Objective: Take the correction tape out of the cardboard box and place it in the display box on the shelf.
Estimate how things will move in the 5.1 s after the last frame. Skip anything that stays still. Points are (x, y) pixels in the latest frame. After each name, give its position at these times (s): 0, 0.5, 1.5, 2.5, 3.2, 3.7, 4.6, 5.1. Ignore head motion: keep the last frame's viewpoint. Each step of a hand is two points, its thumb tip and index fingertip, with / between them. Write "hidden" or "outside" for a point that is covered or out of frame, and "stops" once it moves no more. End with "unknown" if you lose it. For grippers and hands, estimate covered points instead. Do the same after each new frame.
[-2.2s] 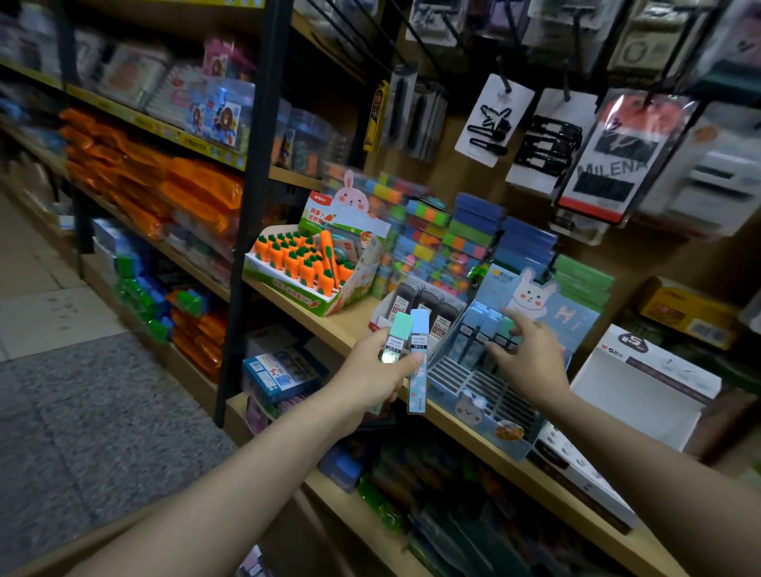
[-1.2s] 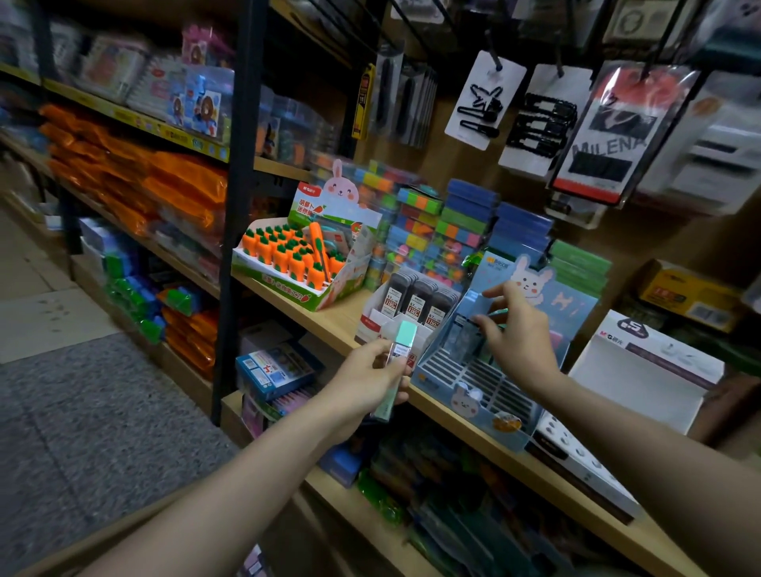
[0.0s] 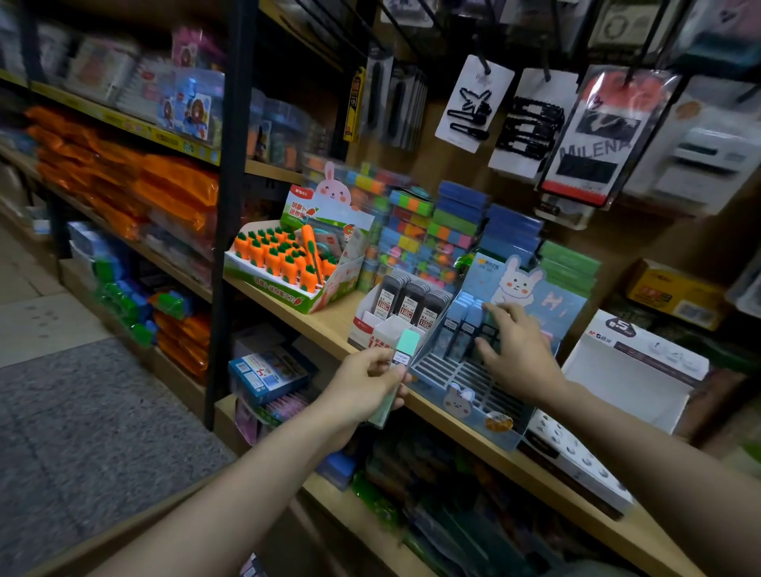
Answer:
mint green slim case: (394, 377) (390, 368) (511, 337) (502, 344) stops
left hand: (402, 367)/(405, 355) (397, 359)/(399, 345) (450, 421)/(457, 371) (438, 436)/(456, 378) outside outside outside outside
right hand: (476, 336)/(487, 298) (476, 332)/(468, 290) (515, 318)/(527, 309) (492, 340)/(506, 295) outside outside outside outside

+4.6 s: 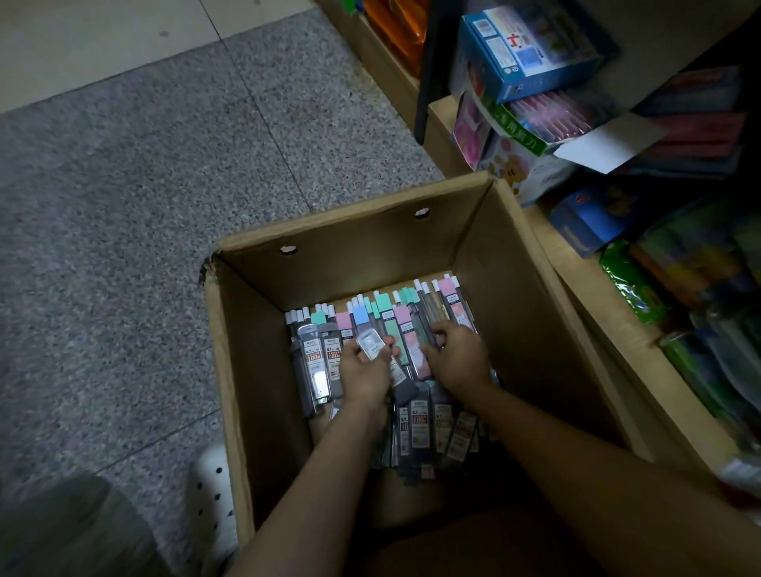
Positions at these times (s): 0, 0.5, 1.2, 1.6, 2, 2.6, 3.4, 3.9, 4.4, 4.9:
dark gray labeled case: (386, 365) (387, 328) (738, 68) outside outside outside outside outside outside outside
left hand: (388, 344)/(379, 332) (427, 316)/(407, 309) unknown
right hand: (423, 342)/(430, 328) (451, 365)/(445, 352) unknown

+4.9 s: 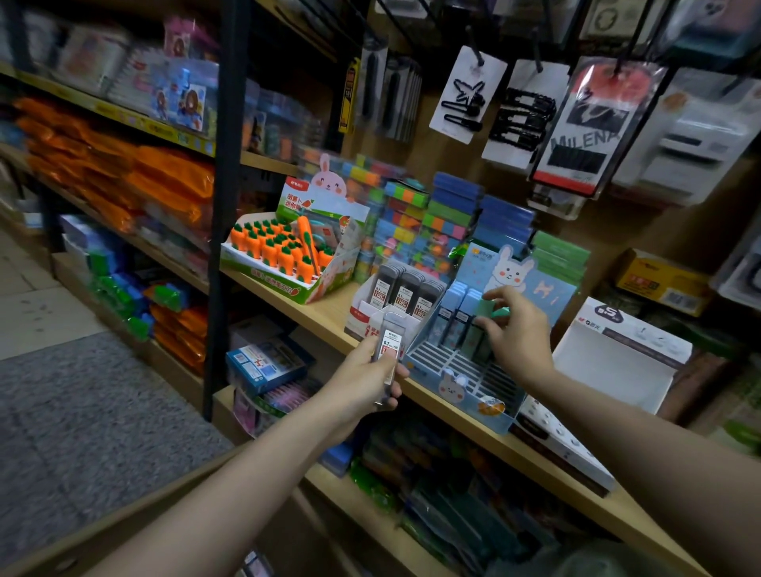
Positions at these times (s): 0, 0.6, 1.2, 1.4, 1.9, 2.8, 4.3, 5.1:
dark gray labeled case: (388, 360) (405, 361) (401, 273) (385, 280) (376, 291) stops
dark gray labeled case: hidden hidden hidden hidden hidden hidden outside (378, 429)
blue slim case: hidden hidden hidden hidden hidden hidden outside (290, 433)
left hand: (395, 348)/(405, 342) (409, 357)/(416, 350) (377, 336)/(374, 293) (384, 336)/(385, 295) (387, 344)/(391, 304) outside outside (310, 419)/(305, 417)
right hand: (476, 319)/(481, 299) (457, 310)/(465, 290) (414, 248)/(421, 236) (397, 252)/(403, 242) (380, 271)/(386, 257) (295, 540)/(281, 543) outside (378, 401)/(387, 384)

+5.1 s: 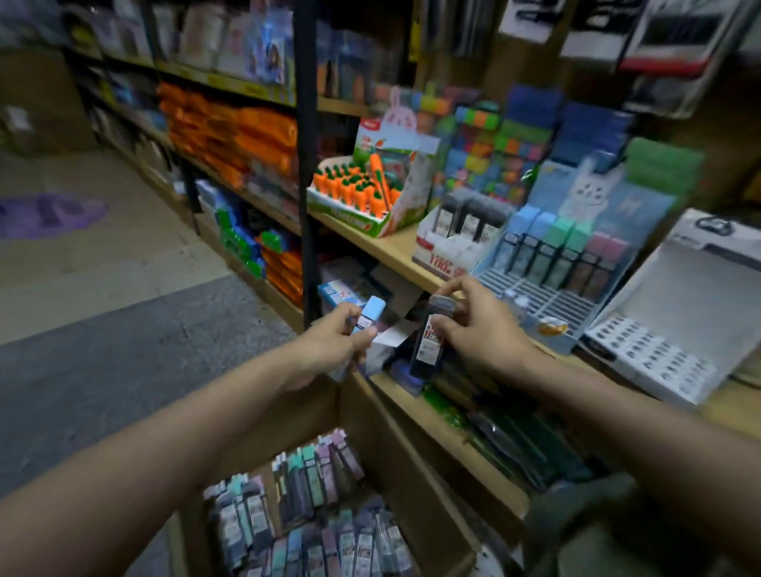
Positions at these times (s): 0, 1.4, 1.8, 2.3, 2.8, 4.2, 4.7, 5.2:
dark gray labeled case: (432, 338) (445, 219) (437, 218) (437, 218) (437, 218) hidden hidden hidden
blue slim case: (358, 337) (405, 270) (430, 271) (555, 234) (531, 245) hidden hidden hidden
dark gray labeled case: hidden hidden hidden hidden hidden (353, 560) (353, 560) (339, 533)
left hand: (374, 327)/(370, 325) (410, 256)/(413, 255) (433, 261)/(440, 258) (489, 303)/(491, 274) (484, 325)/(493, 282) (279, 477)/(287, 484) (313, 490)/(298, 479) (302, 502)/(296, 492)
right hand: (431, 312)/(439, 298) (442, 207)/(455, 193) (454, 225)/(461, 212) (568, 212)/(583, 200) (541, 221)/(551, 212) (344, 449)/(336, 450) (338, 533)/(339, 504) (334, 516)/(338, 493)

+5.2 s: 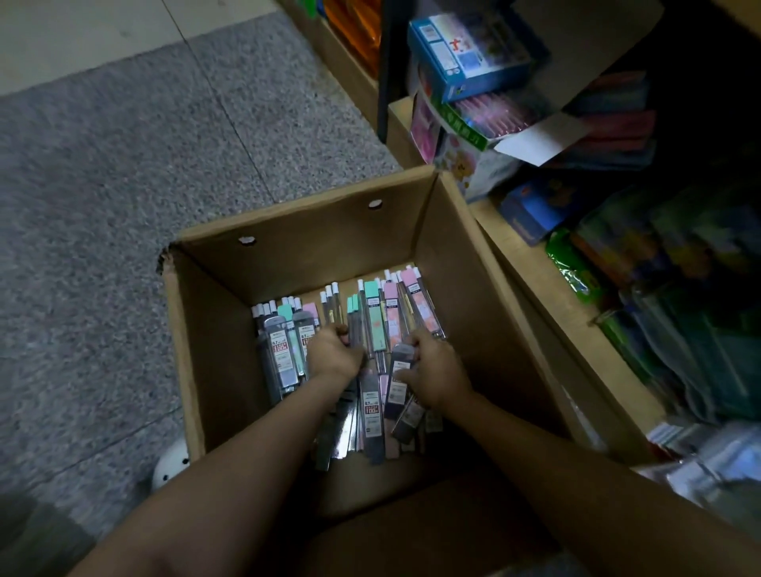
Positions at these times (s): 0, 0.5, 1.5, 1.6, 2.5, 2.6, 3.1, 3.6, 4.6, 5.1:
mint green slim case: (354, 331) (373, 287) outside outside outside outside hidden hidden hidden hidden
dark gray labeled case: (400, 381) (413, 319) hidden hidden outside outside outside outside hidden hidden
left hand: (360, 346)/(354, 335) (380, 312)/(374, 266) unknown
right hand: (397, 373)/(404, 350) (421, 309)/(428, 277) unknown

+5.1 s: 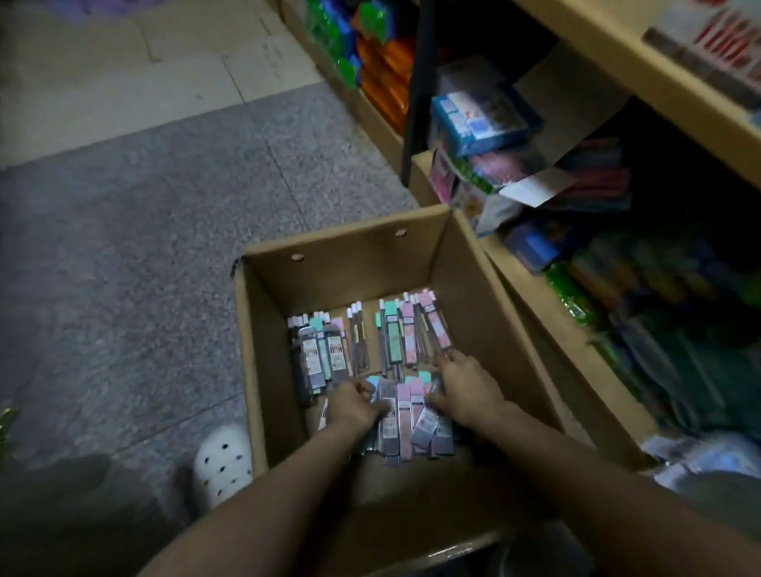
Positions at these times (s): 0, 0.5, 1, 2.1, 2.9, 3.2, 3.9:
dark gray labeled case: (389, 422) (382, 412) (375, 358) (526, 207) outside outside outside
pink slim case: (436, 324) (436, 324) (436, 324) (564, 207) outside outside outside
left hand: (390, 406)/(375, 397) (382, 394)/(378, 381) (369, 338)/(370, 337) (525, 218)/(572, 141) outside outside outside
right hand: (423, 394)/(433, 361) (423, 400)/(417, 364) (401, 341)/(417, 321) (589, 203)/(676, 116) unknown

